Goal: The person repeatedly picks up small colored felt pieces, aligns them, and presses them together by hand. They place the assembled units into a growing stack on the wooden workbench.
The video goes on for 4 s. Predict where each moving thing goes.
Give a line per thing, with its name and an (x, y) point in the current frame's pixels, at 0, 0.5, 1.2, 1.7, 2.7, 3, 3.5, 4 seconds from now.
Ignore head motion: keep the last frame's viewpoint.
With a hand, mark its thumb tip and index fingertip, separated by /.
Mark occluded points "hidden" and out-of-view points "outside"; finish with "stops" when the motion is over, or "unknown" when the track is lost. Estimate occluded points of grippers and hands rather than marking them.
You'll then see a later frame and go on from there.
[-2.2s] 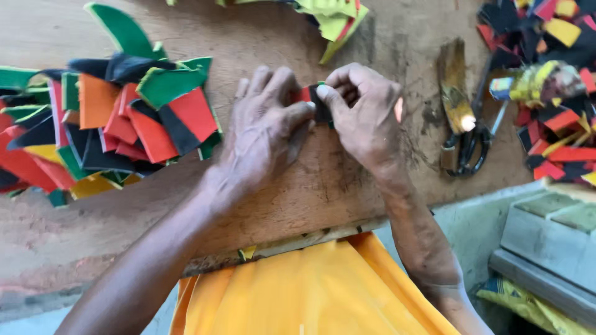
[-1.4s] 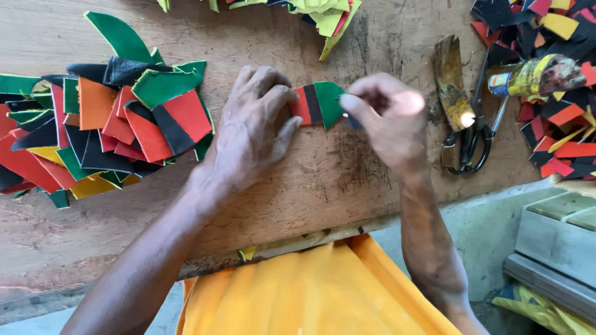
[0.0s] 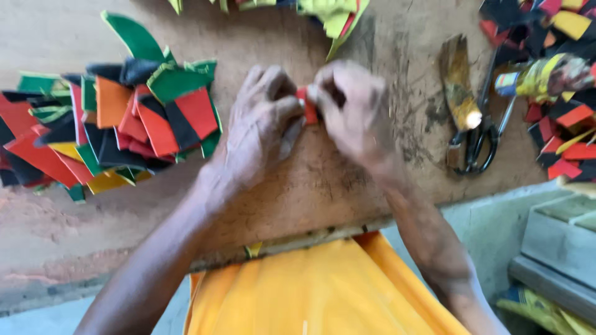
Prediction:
red, black and green felt strip: (308, 104) (322, 112) (318, 74) (183, 122) stops
small black rectangular blade: (356, 118) (372, 119) (369, 121) (369, 121) (369, 121) (369, 121) (369, 121) hidden
black and red felt piece: hidden hidden hidden hidden (372, 18) (372, 18) (416, 7) (359, 26)
curved green felt piece with yellow back: hidden hidden hidden hidden (382, 8) (383, 4) outside (353, 58)
left hand: (303, 130)/(302, 122) (307, 123)/(302, 92) (315, 122)/(314, 99) (288, 102)/(292, 84) (365, 47)/(359, 5) (355, 41)/(363, 3) (353, 63)/outside (342, 64)/(362, 19)
right hand: (312, 99)/(321, 96) (351, 115)/(363, 81) (351, 65)/(351, 54) (202, 64)/(170, 40) (372, 29)/(372, 23) (373, 29)/(377, 17) (427, 24)/(435, 19) (363, 67)/(369, 69)

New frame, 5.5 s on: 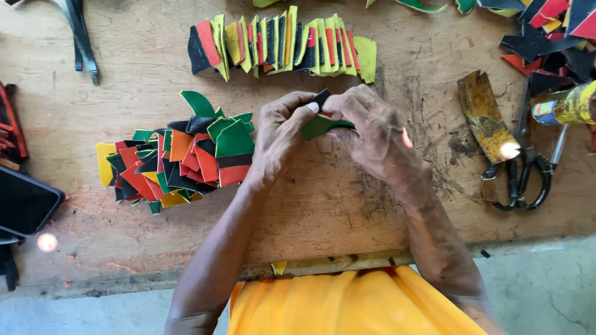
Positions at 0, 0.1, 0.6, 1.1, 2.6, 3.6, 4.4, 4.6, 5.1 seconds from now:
black and red felt piece: (320, 101) (317, 108) (306, 103) (300, 101) (307, 114) (303, 117) (299, 112) (299, 115) (297, 117)
curved green felt piece with yellow back: (325, 126) (321, 145) (346, 95) (330, 101) (337, 118) (339, 124) (336, 116) (332, 120) (326, 128)
left hand: (313, 107)/(320, 102) (309, 101)/(316, 95) (310, 104)/(304, 79) (307, 99)/(301, 82) (318, 110)/(318, 99) (320, 113)/(319, 107) (312, 106)/(311, 101) (316, 108)/(315, 98) (305, 100)/(302, 102)
right hand: (326, 129)/(327, 110) (325, 134)/(319, 139) (346, 104)/(358, 84) (327, 120)/(336, 91) (336, 105)/(339, 91) (340, 99)/(343, 99) (338, 101)/(339, 92) (337, 103)/(337, 95) (333, 109)/(333, 103)

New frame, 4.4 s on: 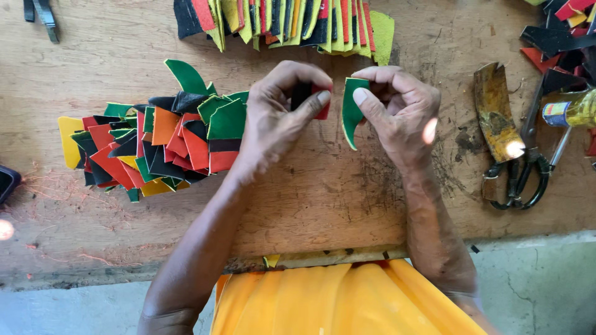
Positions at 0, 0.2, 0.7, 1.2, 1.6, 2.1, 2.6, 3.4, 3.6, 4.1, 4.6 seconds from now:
black and red felt piece: (312, 100) (311, 103) (307, 104) (308, 91) (315, 97) (318, 100) (316, 104) (318, 112) (320, 103) stops
curved green felt piece with yellow back: (353, 107) (346, 110) (339, 118) (352, 107) (349, 108) (349, 110) (347, 116) (347, 126) (351, 111) stops
left hand: (328, 94)/(327, 87) (332, 96)/(332, 85) (318, 84)/(315, 86) (327, 87)/(315, 64) (329, 97)/(321, 74) (333, 100)/(324, 78) (331, 100)/(329, 80) (335, 106)/(331, 86) (330, 94)/(325, 65) (332, 100)/(323, 70) (334, 101)/(327, 76)
right hand: (357, 90)/(359, 79) (355, 91)/(356, 82) (348, 96)/(349, 90) (358, 91)/(361, 76) (352, 92)/(354, 81) (349, 94)/(352, 83) (350, 97)/(351, 92) (346, 101)/(348, 101) stops

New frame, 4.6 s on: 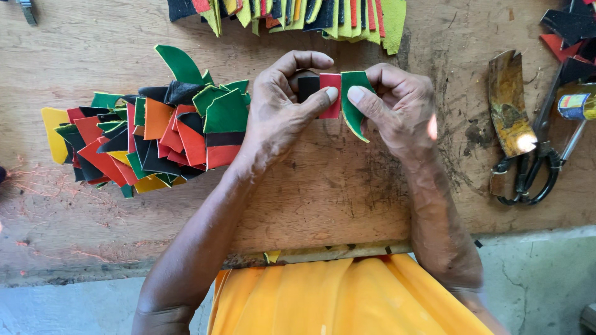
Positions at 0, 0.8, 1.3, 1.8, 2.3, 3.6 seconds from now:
black and red felt piece: (320, 94) (310, 85) (314, 84) (313, 84) (317, 75) (321, 78)
curved green felt piece with yellow back: (354, 100) (347, 90) (351, 89) (348, 89) (353, 81) (352, 82)
right hand: (352, 91)/(350, 87) (346, 101)/(346, 90) (347, 97)/(346, 94) (341, 100)/(341, 97) (349, 102)/(344, 94) (340, 101)/(336, 86)

